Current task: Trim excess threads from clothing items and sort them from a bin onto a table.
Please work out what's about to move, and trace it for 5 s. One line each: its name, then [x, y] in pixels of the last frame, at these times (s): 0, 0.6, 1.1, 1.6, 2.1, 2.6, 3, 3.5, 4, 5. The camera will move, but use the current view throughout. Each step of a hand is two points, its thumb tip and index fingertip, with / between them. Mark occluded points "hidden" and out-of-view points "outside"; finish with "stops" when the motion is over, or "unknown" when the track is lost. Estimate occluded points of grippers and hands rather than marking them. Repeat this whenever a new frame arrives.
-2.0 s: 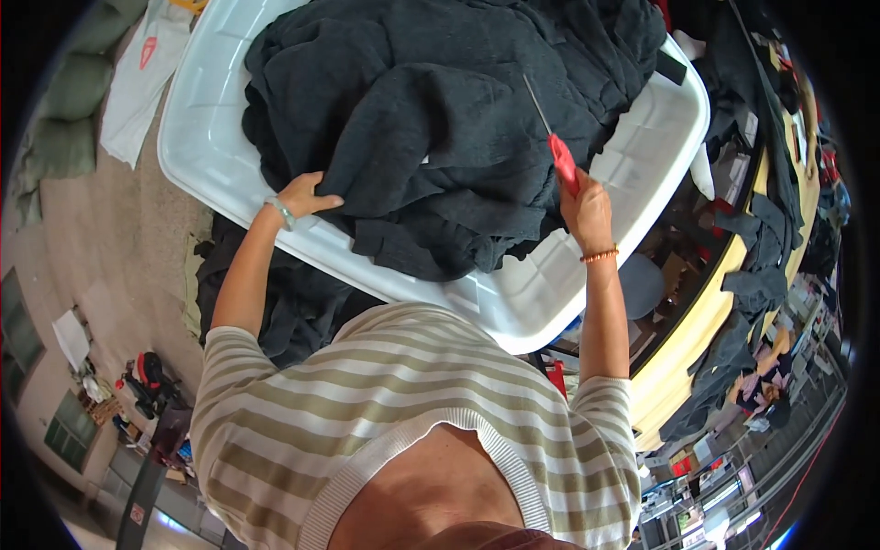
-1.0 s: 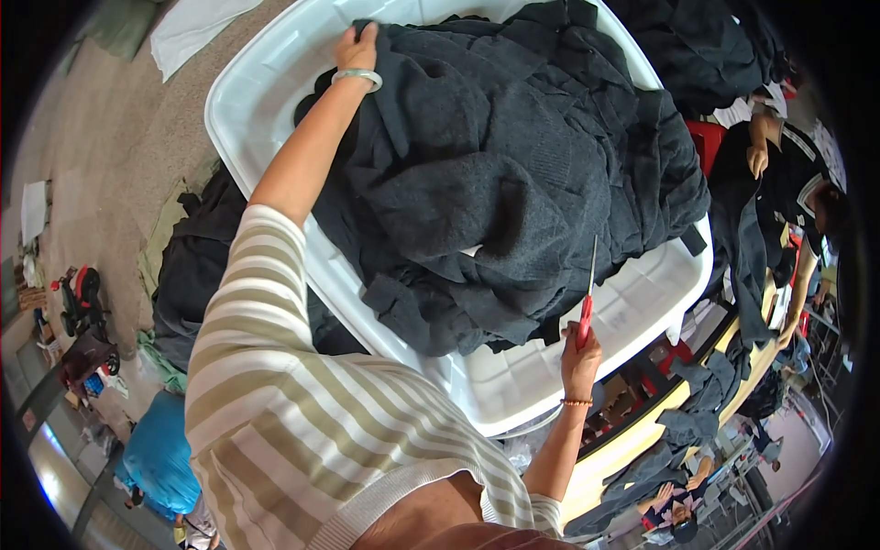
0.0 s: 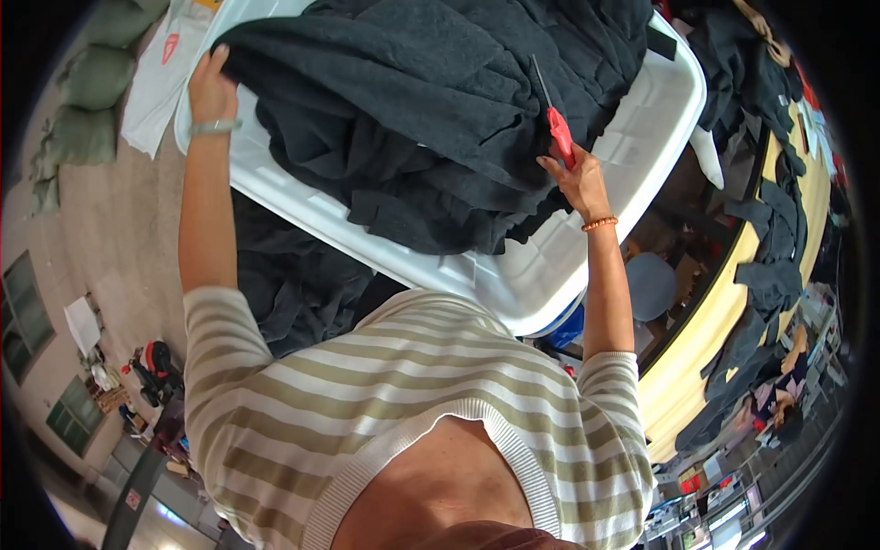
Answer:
red air blow gun: [558, 129] [520, 161] [575, 149] [594, 173] [548, 159] [564, 211] [575, 250] [576, 246] [525, 164] [694, 250]
dark gray cardigan: [419, 96] [436, 96] [468, 111] [462, 117] [453, 114] [457, 110] [442, 109] [447, 114] [430, 98] [517, 144]
left hand: [220, 49]/[226, 35] [367, 80]/[363, 85] [461, 24]/outside [470, 101]/[478, 62] [485, 109]/[490, 67] [523, 139]/[552, 122] [533, 180]/[547, 168] [490, 128]/[515, 101] [326, 49]/[321, 41] [544, 137]/[552, 98]
right hand: [544, 158]/[559, 156] [518, 194]/[534, 174] [561, 175]/[573, 182] [596, 192]/[611, 186] [553, 180]/[564, 178] [563, 232]/[576, 228] [571, 272]/[583, 271] [569, 263]/[578, 256] [523, 184]/[542, 199] [640, 314]/[651, 278]

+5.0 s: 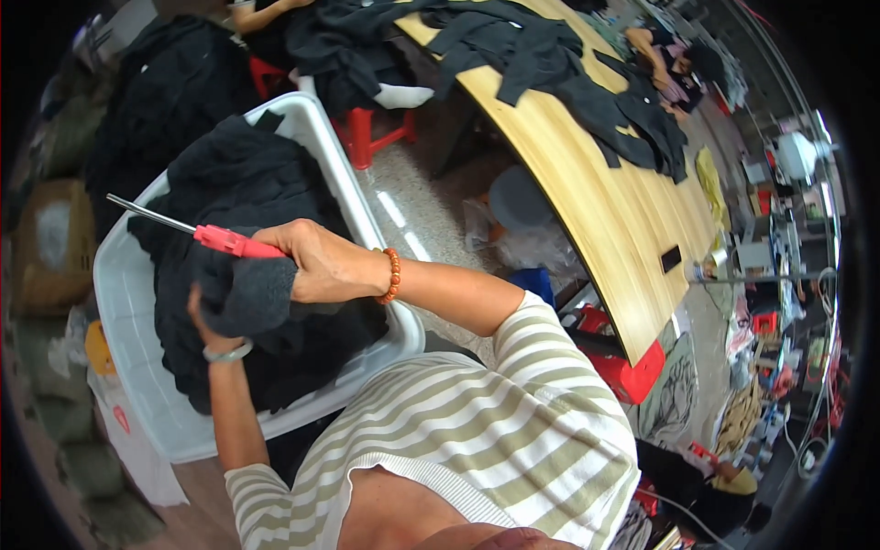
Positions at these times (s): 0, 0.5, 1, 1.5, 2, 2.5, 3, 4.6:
red air blow gun: [227, 241] [385, 336] [544, 205] [634, 130] [432, 188] [328, 276] [324, 270] [321, 293]
dark gray cardigan: [247, 289] [196, 284] [266, 251] [602, 83] [541, 111] stops
dark gray cardigan: hidden hidden hidden [253, 281] [253, 281] [249, 304] [237, 300] [244, 290]
left hand: [227, 279]/[214, 260] [107, 268]/[88, 258] [152, 248]/[128, 204] [436, 242]/[441, 212] [327, 312]/[318, 304] [279, 312]/[264, 322] [219, 333]/[197, 333] [248, 294]/[254, 286]
right hand: [263, 288]/[257, 268] [404, 340]/[404, 326] [396, 165]/[388, 141] [626, 133]/[633, 144] [432, 208]/[448, 216] [341, 292]/[345, 283] [333, 289]/[339, 279] [326, 317]/[343, 301]

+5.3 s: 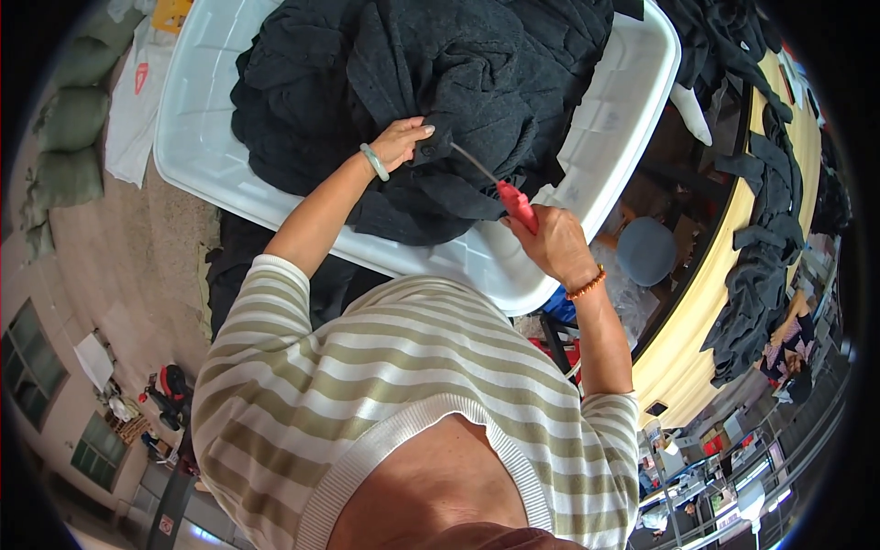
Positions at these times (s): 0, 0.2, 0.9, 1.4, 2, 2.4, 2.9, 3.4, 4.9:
red air blow gun: [514, 202] [537, 189] [526, 161] [517, 162] [580, 152] [621, 187] [562, 83] [647, 128] [561, 229]
dark gray cardigan: [447, 103] [449, 103] [442, 70] [434, 76] [466, 62] [486, 96] [523, 144] [494, 127] [483, 88]
left hand: [432, 130]/[442, 131] [445, 118]/[461, 117] [429, 44]/[430, 52] [380, 70]/[386, 47] outside [524, 47]/[523, 44] [551, 130]/[562, 109] [455, 113]/[462, 118] [467, 121]/[446, 105]
right hand: [509, 223]/[533, 228] [526, 208]/[547, 215] [516, 178]/[541, 188] [508, 180]/[533, 185] [553, 174]/[580, 188] [598, 189]/[612, 189] [555, 148]/[556, 115] [627, 157]/[649, 160] [551, 246]/[564, 238]

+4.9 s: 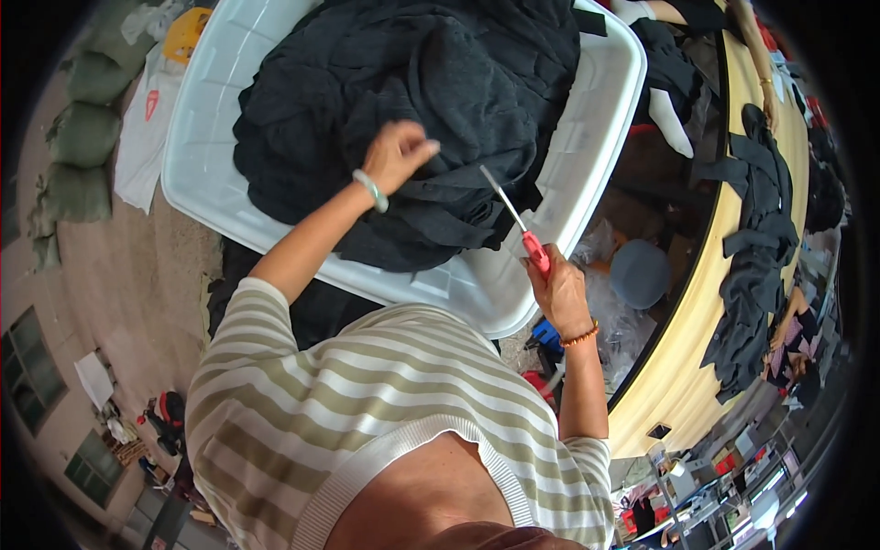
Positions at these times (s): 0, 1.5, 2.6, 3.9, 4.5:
red air blow gun: [533, 249] [763, 282] [374, 121] [492, 144] [557, 230]
dark gray cardigan: [440, 117] [790, 277] [739, 302] stops
dark gray cardigan: hidden [469, 142] [324, 111] [291, 138] [402, 149]
left hand: [439, 152]/[421, 138] [577, 305]/[587, 292] [351, 104]/[331, 88] [448, 239]/[445, 217] [323, 103]/[312, 113]
right hand: [524, 266]/[538, 258] [753, 276]/[742, 281] [378, 135]/[393, 123] [483, 172]/[497, 175] [539, 244]/[553, 255]

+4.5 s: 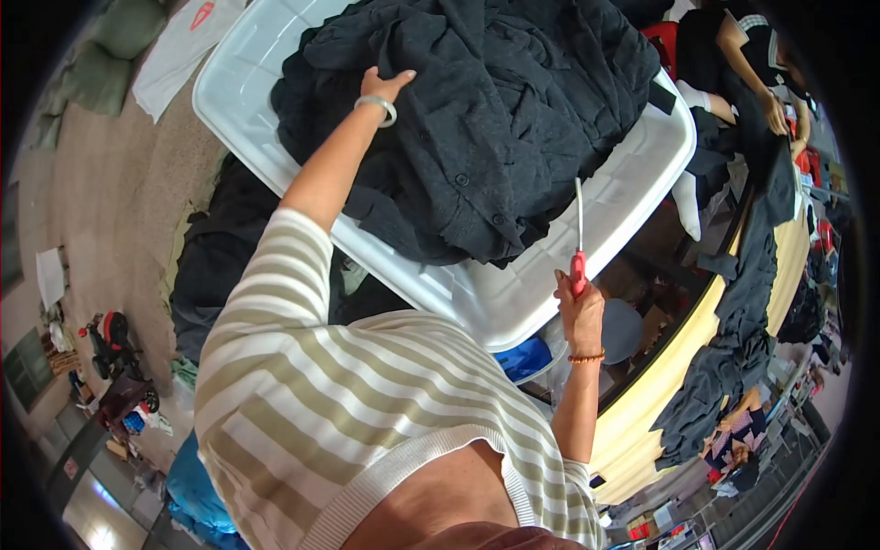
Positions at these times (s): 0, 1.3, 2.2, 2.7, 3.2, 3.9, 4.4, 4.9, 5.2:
red air blow gun: [577, 269] [757, 497] [523, 242] [496, 235] [514, 256] [430, 206] [458, 223] [481, 253] [486, 246]
dark gray cardigan: [461, 144] [760, 362] [632, 243] stops
dark gray cardigan: hidden [522, 183] [442, 150] [449, 151] [438, 162] [441, 161] [445, 167] [430, 158] [425, 157]
left hand: [400, 72]/[383, 76] [590, 426]/[610, 421] [374, 177]/[378, 152] [410, 196]/[412, 195] [420, 228]/[430, 222] [423, 269]/[427, 243] [424, 268]/[426, 242] [334, 122]/[301, 100] [325, 114]/[316, 115]
right hand: [559, 277]/[565, 291] [756, 460]/[751, 457] [519, 261]/[527, 267] [499, 250]/[511, 249] [517, 269]/[527, 266] [435, 221]/[446, 209] [463, 237]/[472, 223] [484, 263]/[489, 249] [485, 257]/[491, 245]

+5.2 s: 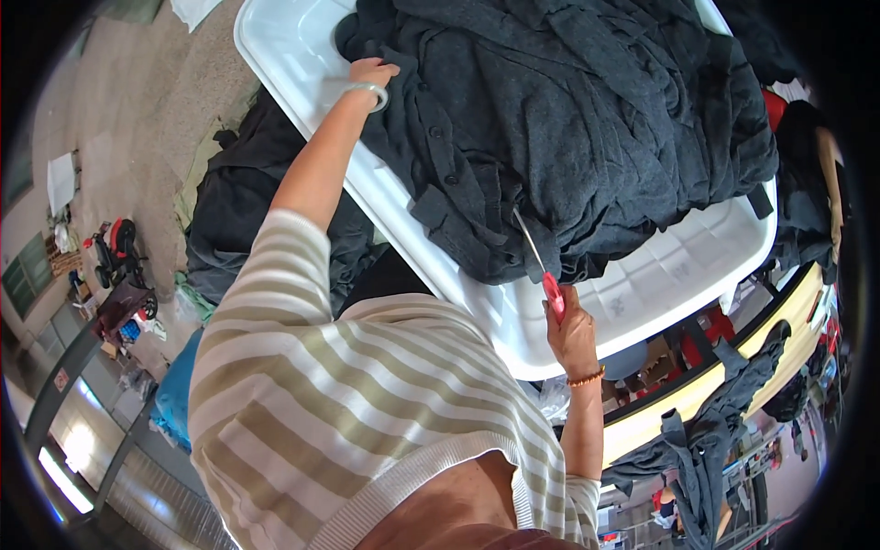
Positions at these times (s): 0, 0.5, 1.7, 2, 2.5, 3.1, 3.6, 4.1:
red air blow gun: [553, 291] hidden [640, 385] [623, 336] [604, 278] [595, 291] [624, 276] [625, 270]
dark gray cardigan: [502, 144] [596, 298] [680, 451] stops
dark gray cardigan: hidden hidden [590, 187] [569, 161] [568, 137] [552, 92] [531, 77] [532, 100]
left hand: [400, 72]/[387, 69] [492, 505]/[520, 485] [573, 246]/[581, 232] [579, 145]/[612, 136] [530, 189]/[546, 183] [557, 55]/[595, 35] [527, 201]/[540, 186] [529, 257]/[537, 242]
right hand: [549, 304]/[558, 292] [522, 335]/[528, 297] [626, 387]/[634, 381] [610, 345]/[628, 328] [596, 289]/[613, 268] [586, 298]/[603, 280] [612, 282]/[626, 267] [614, 275]/[627, 258]

